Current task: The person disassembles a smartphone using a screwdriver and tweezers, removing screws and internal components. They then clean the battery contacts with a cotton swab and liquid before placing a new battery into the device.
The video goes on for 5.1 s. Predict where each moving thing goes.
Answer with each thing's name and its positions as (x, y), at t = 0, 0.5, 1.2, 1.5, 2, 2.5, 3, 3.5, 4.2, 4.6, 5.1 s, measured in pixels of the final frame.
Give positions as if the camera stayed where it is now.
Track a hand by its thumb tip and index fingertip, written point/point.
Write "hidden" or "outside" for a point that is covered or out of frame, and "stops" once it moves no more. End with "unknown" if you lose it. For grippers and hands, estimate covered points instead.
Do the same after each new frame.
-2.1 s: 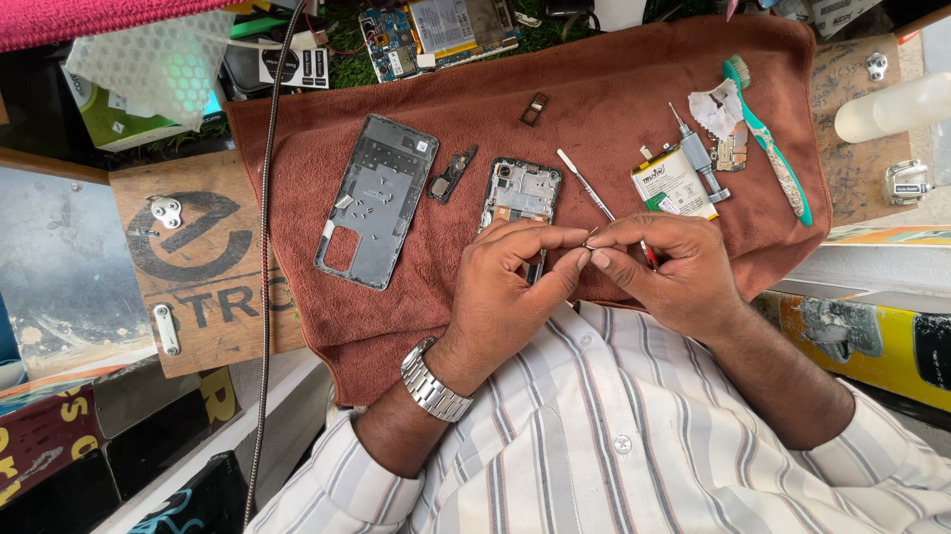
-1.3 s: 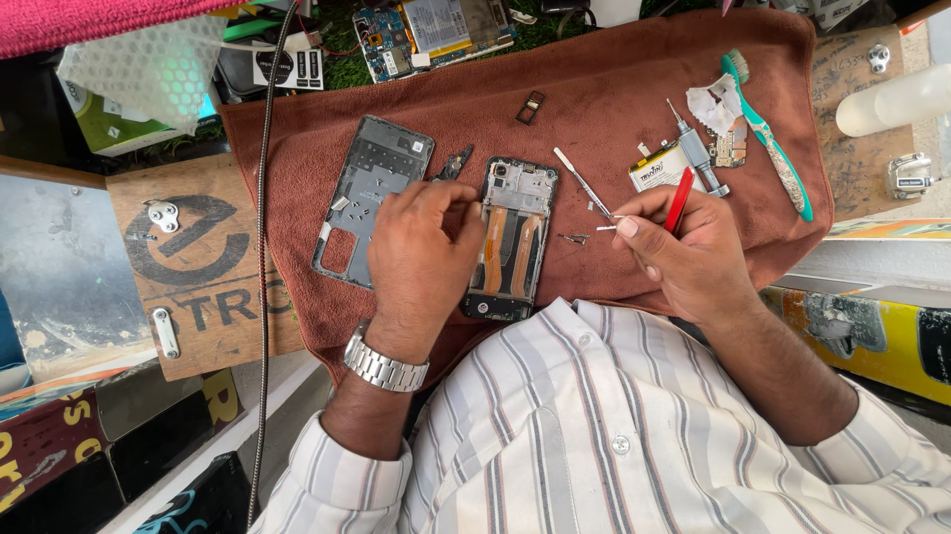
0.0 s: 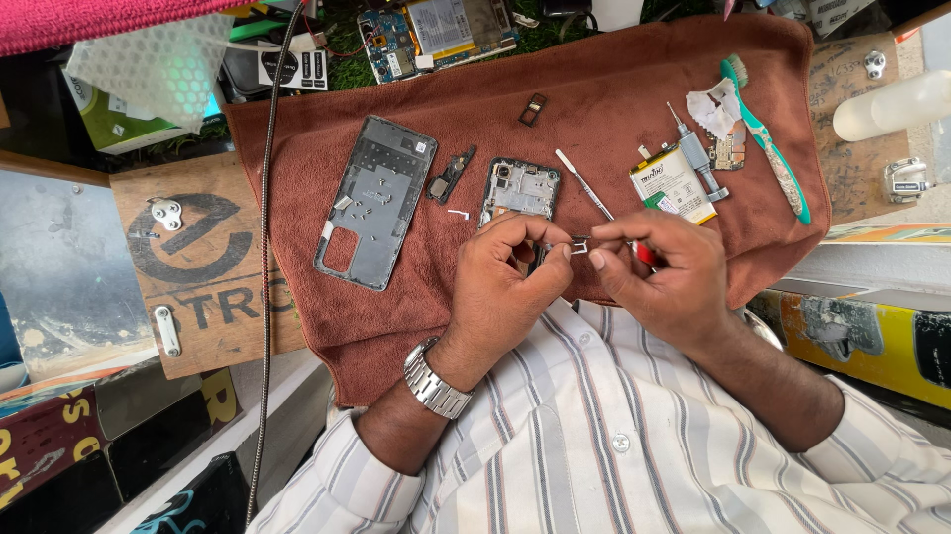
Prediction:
opened smartphone chassis: (516, 223) (516, 223) (516, 223) (516, 223) (516, 223) (516, 223) (516, 223) (516, 223) (516, 223) (528, 233) (541, 237)
red tweezers: (646, 255) (633, 291) (640, 286) (659, 262) (847, 310) (783, 282) (736, 260) (700, 244) (677, 221) (670, 240) (679, 226)
small thin flex cable: (580, 246) (587, 267) (594, 271) (575, 248) (563, 236) (562, 241) (560, 237) (577, 244) (604, 229) (602, 230) (606, 215)
tiny white adhesive backing: (581, 249) (590, 254) (603, 262) (626, 256) hidden hidden hidden hidden hidden hidden hidden
left hand: (564, 253)/(561, 246) (581, 268)/(576, 258) (581, 272)/(579, 265) (561, 248)/(560, 242) (551, 235)/(555, 230) (546, 237)/(551, 234) (544, 232)/(551, 229) (560, 245)/(562, 238) (567, 248)/(557, 240) (543, 259)/(510, 185) (518, 229)/(523, 189)
right hand: (599, 254)/(603, 235) (592, 264)/(600, 253) (610, 264)/(619, 262) (634, 253)/(636, 253) (771, 357)/(763, 368) outside outside (627, 260)/(619, 247) (618, 225)/(621, 222) (614, 240)/(612, 228) (619, 226)/(619, 200)

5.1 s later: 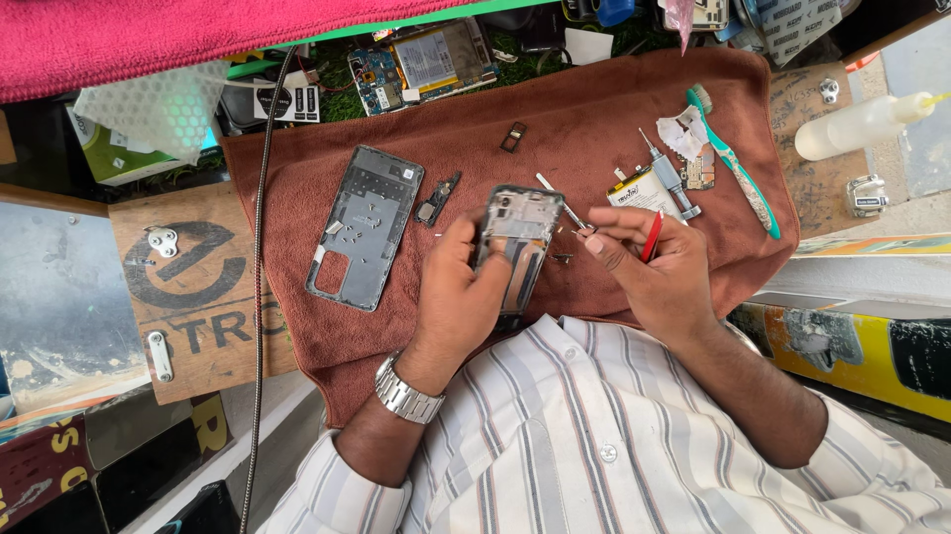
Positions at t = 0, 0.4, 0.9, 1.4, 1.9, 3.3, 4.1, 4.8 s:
opened smartphone chassis: (513, 252) (524, 257) (533, 276) (527, 276) stops
red tweezers: (651, 242) (675, 219) (692, 250) (679, 275) (674, 278) (699, 262) (670, 299) (642, 313)
small thin flex cable: (582, 233) (602, 236) (605, 271) (587, 274) (581, 275) hidden hidden hidden
left hand: (499, 247)/(504, 210) (506, 236)/(504, 209) (553, 260)/(529, 232) (544, 256)/(525, 233) (546, 258)/(530, 238) (545, 254)/(519, 233) (518, 248)/(512, 223) (550, 262)/(519, 227)
right hand: (595, 243)/(595, 219) (624, 243)/(618, 232) (625, 277)/(631, 249) (604, 283)/(629, 247) (601, 283)/(627, 248) (663, 251)/(636, 251) (620, 278)/(653, 268) (591, 277)/(620, 282)

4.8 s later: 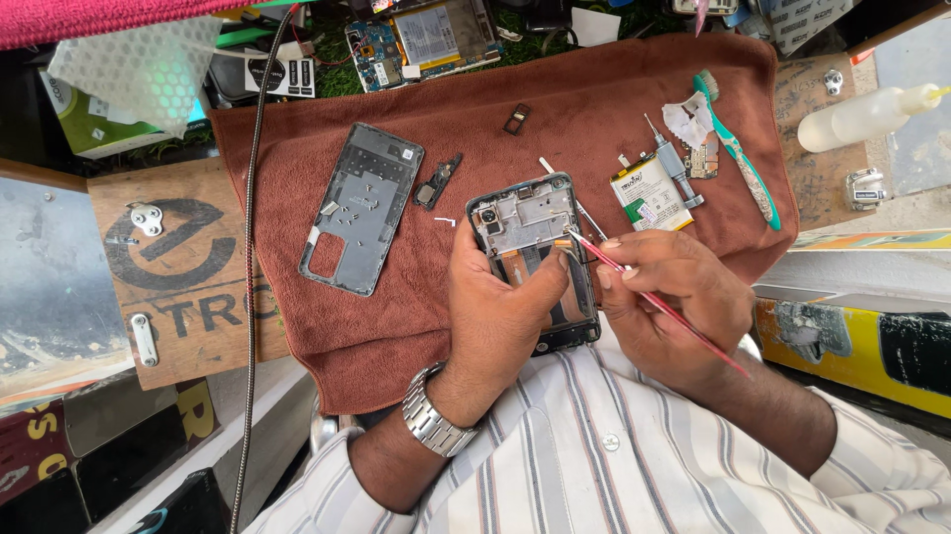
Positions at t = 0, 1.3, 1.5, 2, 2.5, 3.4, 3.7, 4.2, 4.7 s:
opened smartphone chassis: (535, 264) (523, 247) (518, 239) (481, 211) (479, 214) (466, 215) (472, 218) (481, 218) (463, 211)
red tweezers: (658, 304) (686, 303) (663, 305) (611, 307) (603, 313) (650, 268) (604, 301) (598, 304) (632, 241)
left hand: (562, 251)/(530, 213) (514, 229)/(498, 198) (476, 224)/(483, 189) (419, 226)/(421, 175) (418, 232)/(422, 177) (408, 221)/(421, 187) (410, 223)/(424, 186) (422, 225)/(437, 190) (400, 219)/(420, 184)
right hand: (605, 267)/(636, 271) (633, 259)/(625, 250) (620, 280)/(626, 263) (572, 299)/(594, 287) (572, 301)/(583, 297) (617, 250)/(638, 246) (570, 299)/(581, 288) (571, 295)/(578, 291) (610, 230)/(621, 225)

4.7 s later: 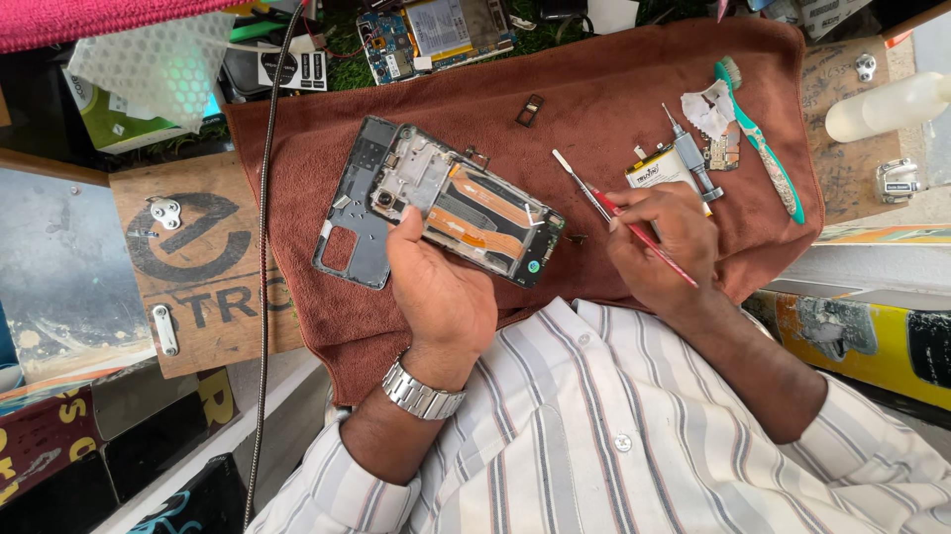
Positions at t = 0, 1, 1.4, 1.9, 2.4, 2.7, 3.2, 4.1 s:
opened smartphone chassis: (468, 205) (491, 210) (507, 227) (511, 245) (514, 249) (521, 249) stops
red tweezers: (642, 234) (616, 272) (676, 256) (663, 312) (645, 307) (646, 305) (638, 301) (639, 308)
left hand: (405, 213)/(425, 177) (466, 218)/(467, 171) (479, 221)/(475, 178) (540, 237)/(497, 203) (553, 243)/(507, 206) (547, 246)/(511, 208) (536, 251)/(516, 207) (534, 251)/(506, 214)
right hand: (620, 224)/(631, 218) (589, 272)/(595, 258) (636, 241)/(646, 231) (624, 297)/(646, 281) (606, 279)/(630, 276) (603, 274)/(625, 275) (600, 268)/(618, 268) (601, 278)/(619, 274)

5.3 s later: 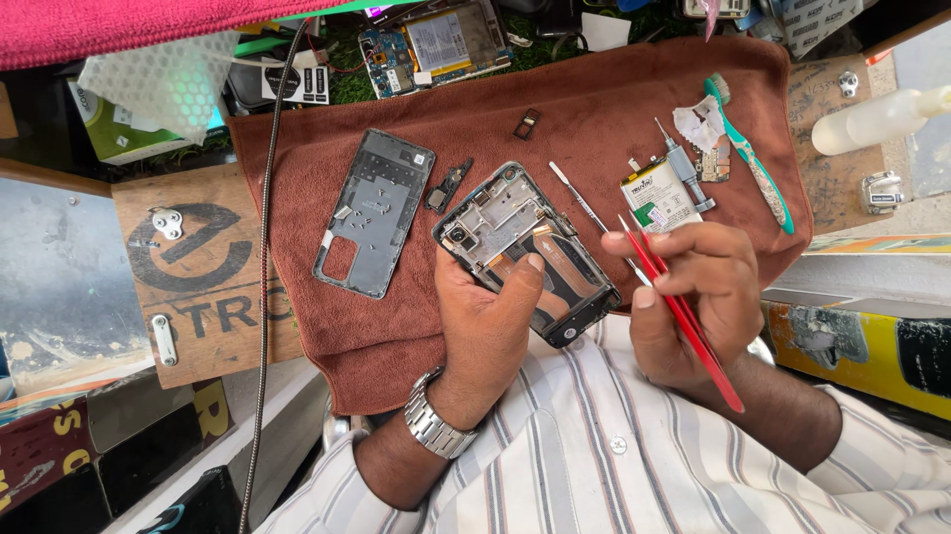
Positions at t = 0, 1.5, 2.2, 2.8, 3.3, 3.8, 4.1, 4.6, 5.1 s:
opened smartphone chassis: (528, 254) (526, 255) (523, 260) (529, 262) (532, 265) (536, 268) (541, 269) (549, 276) (551, 277)
red tweezers: (681, 313) (625, 317) (659, 322) (671, 298) (684, 283) (682, 280) (683, 282) (692, 244) (698, 242)
left hand: (532, 259)/(502, 221) (537, 261)/(513, 220) (552, 254)/(514, 213) (563, 259)/(517, 216) (571, 264)/(524, 216) (575, 270)/(530, 218) (579, 273)/(534, 217) (592, 290)/(547, 218) (590, 289)/(549, 219)
right hand: (646, 286)/(667, 279) (594, 287)/(629, 300) (615, 292)/(625, 271) (610, 267)/(606, 249) (608, 257)/(602, 247) (607, 258)/(601, 249) (608, 260)/(603, 255) (616, 265)/(614, 258) (617, 264)/(612, 265)

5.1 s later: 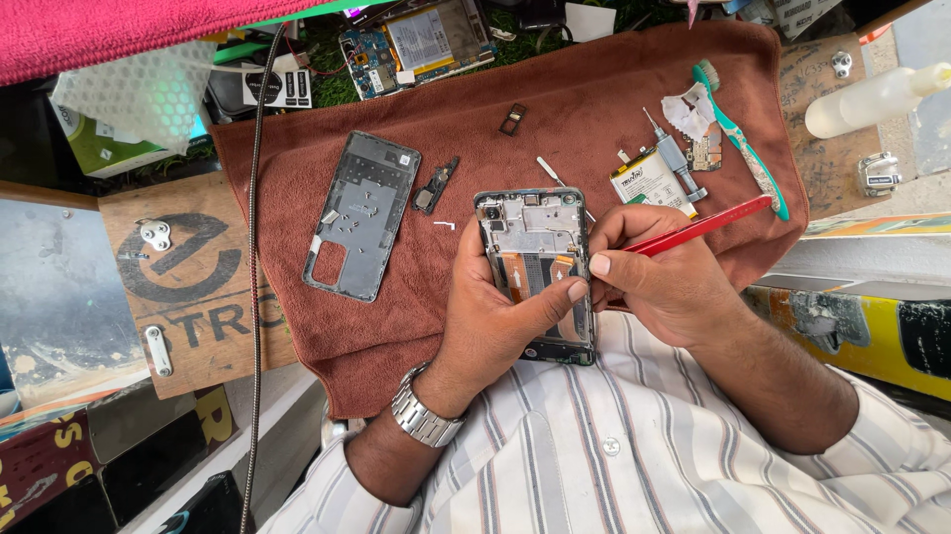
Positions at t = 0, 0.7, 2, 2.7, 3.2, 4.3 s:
opened smartphone chassis: (536, 274) (526, 275) (497, 257) (481, 247) (514, 270) (526, 285)
red tweezers: (684, 234) (700, 299) (496, 119) (504, 113) (677, 272) (677, 303)
left hand: (576, 286)/(534, 217) (558, 281)/(527, 211) (526, 255)/(491, 194) (508, 245)/(478, 187) (551, 278)/(510, 204) (551, 290)/(528, 212)
right hand: (603, 259)/(600, 260) (631, 284)/(653, 264) (486, 75)/(460, 30) (472, 82)/(464, 62) (581, 259)/(577, 251) (581, 287)/(579, 273)

